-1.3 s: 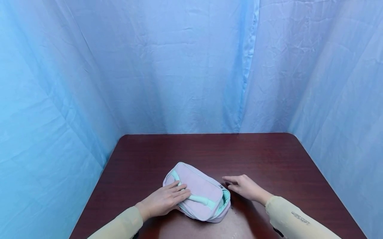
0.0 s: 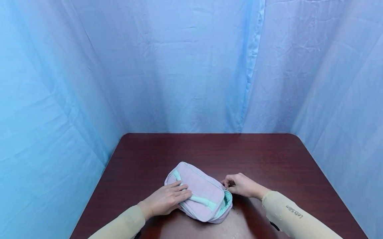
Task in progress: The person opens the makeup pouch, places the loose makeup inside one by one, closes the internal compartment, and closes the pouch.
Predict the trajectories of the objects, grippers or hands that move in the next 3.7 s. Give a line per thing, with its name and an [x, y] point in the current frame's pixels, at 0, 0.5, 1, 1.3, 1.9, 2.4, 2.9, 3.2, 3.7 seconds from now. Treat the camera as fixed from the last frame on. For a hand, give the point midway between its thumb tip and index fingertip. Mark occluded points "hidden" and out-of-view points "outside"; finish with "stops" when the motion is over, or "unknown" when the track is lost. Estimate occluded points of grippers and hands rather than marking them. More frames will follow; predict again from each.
left hand: [187, 199] [188, 199] [190, 198] [199, 189] [218, 179] [215, 178] [213, 179] [212, 176] [209, 170]
right hand: [227, 189] [229, 183] [229, 181] [228, 180] [228, 179] [228, 179] [227, 177] [229, 178] [232, 180]

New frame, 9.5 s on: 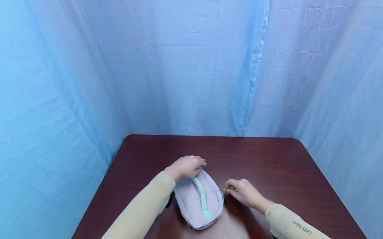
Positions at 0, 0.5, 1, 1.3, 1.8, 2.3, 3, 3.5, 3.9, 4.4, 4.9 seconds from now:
lilac makeup pouch with mint handle: [197, 195] [198, 195] [198, 195] [196, 194] [192, 190] [190, 190] [189, 191] stops
left hand: [204, 167] [218, 186] [218, 186] [212, 180] [199, 171] [196, 169] [209, 173] [216, 177] [214, 173] [207, 168] [207, 168]
right hand: [227, 190] [228, 189] [228, 189] [228, 189] [229, 189] [228, 189] [227, 186] [228, 187] [227, 187] [224, 197] [221, 202]

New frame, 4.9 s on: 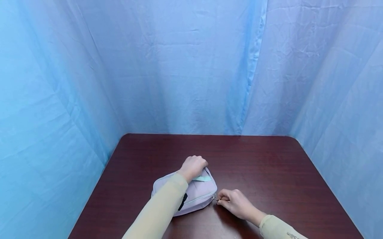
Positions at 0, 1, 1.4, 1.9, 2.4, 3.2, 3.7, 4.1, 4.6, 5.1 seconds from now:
lilac makeup pouch with mint handle: [184, 192] [184, 191] [184, 191] [185, 191] [190, 186] [190, 181] stops
left hand: [205, 167] [175, 170] [149, 186] [155, 190] [165, 175] [176, 156] [180, 154] [173, 156] [163, 173] [175, 184]
right hand: [218, 201] [222, 192] [220, 180] [213, 179] [218, 181] [215, 194] [214, 199] [222, 193] [225, 173] [214, 174]

